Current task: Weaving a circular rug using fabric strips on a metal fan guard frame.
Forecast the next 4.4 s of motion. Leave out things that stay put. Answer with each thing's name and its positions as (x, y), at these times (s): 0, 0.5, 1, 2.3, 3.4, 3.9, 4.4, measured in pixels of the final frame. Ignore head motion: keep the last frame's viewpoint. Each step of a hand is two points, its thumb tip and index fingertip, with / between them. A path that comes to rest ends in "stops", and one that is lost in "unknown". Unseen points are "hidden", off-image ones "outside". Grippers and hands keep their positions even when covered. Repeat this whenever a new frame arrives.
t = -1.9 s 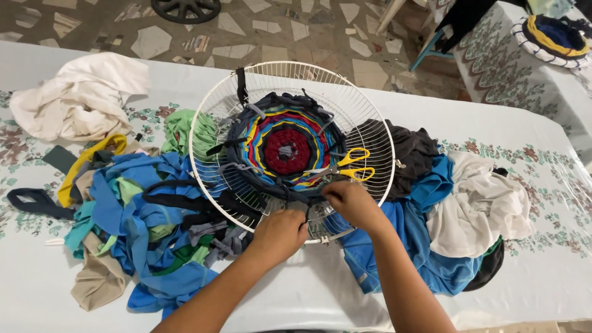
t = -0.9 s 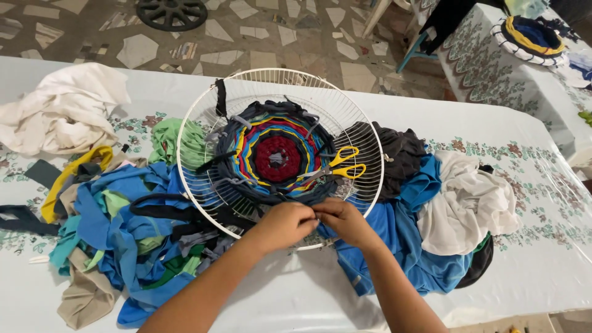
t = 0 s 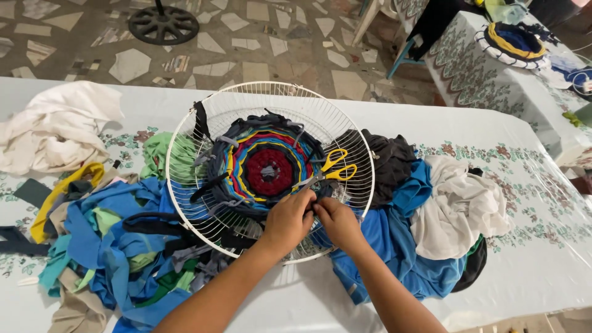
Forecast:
left hand: (311, 212)/(312, 197) (310, 210)/(310, 199) (306, 209)/(308, 204) (304, 211)/(294, 209) (262, 211)/(249, 219) (327, 255)/(333, 250) (329, 262)/(327, 260)
right hand: (316, 207)/(317, 208) (314, 213)/(317, 208) (319, 212)/(316, 202) (312, 197)/(315, 199) (339, 225)/(334, 223) (337, 245)/(333, 240) (339, 254)/(336, 247)

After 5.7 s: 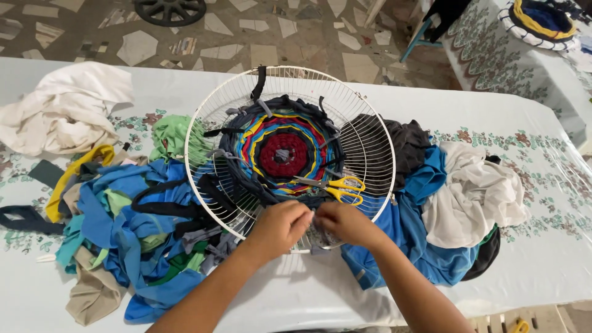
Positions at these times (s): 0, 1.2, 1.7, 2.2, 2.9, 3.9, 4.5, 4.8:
white wire fan guard: (290, 159) (302, 150) stops
multicolored round woven rug: (282, 153) (293, 142) stops
yellow-handled scissors: (329, 187) (331, 196) (324, 222) (315, 223) (308, 212) (327, 190) (324, 173) (322, 155)
left hand: (314, 220)/(308, 219) (303, 196)/(301, 203) (272, 197)/(277, 203) (275, 201)/(279, 205) (272, 193)/(279, 198) (261, 204)/(265, 197) (297, 195)/(289, 201) (300, 196)/(296, 203)
right hand: (319, 221)/(319, 219) (337, 203)/(332, 191) (337, 229)/(322, 229) (325, 225)/(312, 229) (323, 214)/(306, 220) (338, 196)/(324, 199) (322, 197)/(331, 170) (326, 185)/(327, 172)

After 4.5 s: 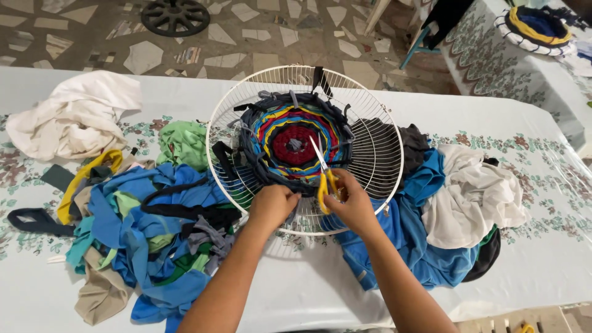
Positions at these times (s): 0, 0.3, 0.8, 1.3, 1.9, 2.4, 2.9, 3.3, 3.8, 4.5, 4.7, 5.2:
yellow-handled scissors: (326, 175) (324, 157) (323, 155) (323, 155) (323, 155) (323, 155) (323, 155) (323, 152) (327, 168) (344, 178) (352, 189) (354, 234)
left hand: (300, 196)/(292, 202) (303, 197)/(298, 204) (301, 201)/(302, 205) (308, 202)/(297, 212) (301, 204)/(303, 209) (301, 201)/(303, 204) (311, 208)/(308, 211) (313, 214)/(316, 208) (313, 211)/(315, 205) (322, 198)/(324, 190) (316, 196)/(318, 188) (323, 202)/(324, 191)
right hand: (325, 198)/(332, 171) (328, 186)/(328, 174) (309, 205)/(308, 205) (308, 209)/(306, 208) (309, 208)/(311, 211) (313, 205)/(310, 205) (324, 195)/(321, 190) (329, 171)/(336, 159) (327, 190)/(341, 186) (347, 208)/(353, 172) (355, 218)/(351, 188) (353, 251)/(355, 234)

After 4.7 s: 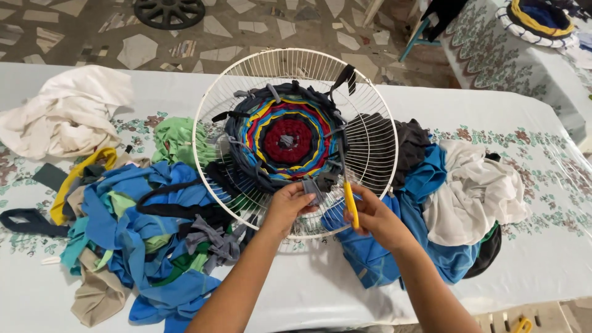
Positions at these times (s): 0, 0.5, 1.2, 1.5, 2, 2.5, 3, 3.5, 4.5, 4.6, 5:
yellow-handled scissors: (348, 188) (350, 233) (343, 231) (343, 230) (345, 229) (347, 229) (350, 229) (353, 229) (352, 221) stops
left hand: (312, 195)/(314, 186) (319, 200)/(321, 189) (321, 202)/(324, 190) (321, 202)/(323, 188) (323, 203)/(325, 188) (324, 204)/(326, 190) (327, 204)/(335, 197) (329, 208)/(336, 209) (335, 216)/(343, 215) stops
right hand: (351, 217)/(347, 186) (350, 250)/(351, 233) (343, 243)/(340, 234) (343, 243)/(340, 234) (344, 241)/(341, 235) (346, 240)/(343, 234) (351, 240)/(346, 236) (358, 236)/(352, 240) (360, 220)/(354, 231) stops

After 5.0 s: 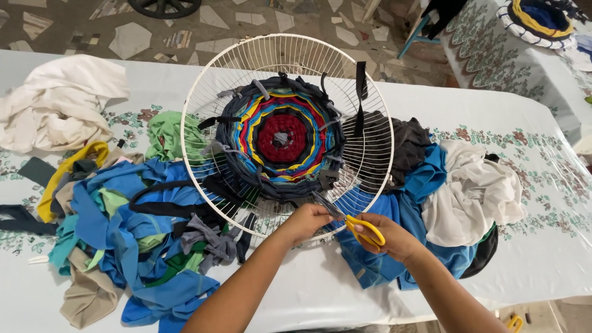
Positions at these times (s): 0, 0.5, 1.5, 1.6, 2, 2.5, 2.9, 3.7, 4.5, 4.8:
yellow-handled scissors: (350, 220) (344, 214) (354, 211) (358, 189) (325, 164) (319, 157) stops
left hand: (333, 219)/(341, 217) (333, 219)/(340, 219) (322, 212)/(326, 215) (316, 202)/(317, 217) (311, 200)/(306, 205) (289, 194)/(282, 203) (301, 183)/(294, 187) (297, 189)/(296, 184) (296, 189)/(299, 173) (295, 197)/(300, 184)
right hand: (354, 223)/(353, 232) (347, 213)/(343, 222) (358, 229)/(354, 203) (360, 211)/(357, 181) (331, 174)/(336, 161) (303, 199)/(310, 186) (305, 187)/(301, 179) (305, 183)/(304, 181) (316, 186)/(306, 176) (307, 191)/(296, 171)

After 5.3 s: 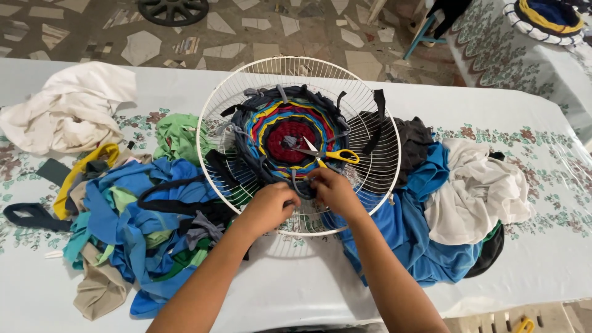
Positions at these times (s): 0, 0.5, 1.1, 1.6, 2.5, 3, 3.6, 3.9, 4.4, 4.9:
left hand: (292, 208)/(297, 204) (288, 222)/(296, 214) (303, 197)/(302, 189) (301, 195)/(302, 187) (304, 196)/(302, 187) (304, 206)/(289, 202) (288, 221)/(284, 215) (284, 217)/(282, 208) (297, 217)/(298, 210) (314, 201)/(319, 187)
right hand: (314, 185)/(309, 177) (307, 180)/(308, 178) (316, 216)/(313, 210) (320, 205)/(317, 198) (311, 182)/(309, 188) (310, 188)/(308, 188) (321, 209)/(316, 204) (315, 216)/(313, 212) (309, 205)/(306, 200) (318, 200)/(314, 200)

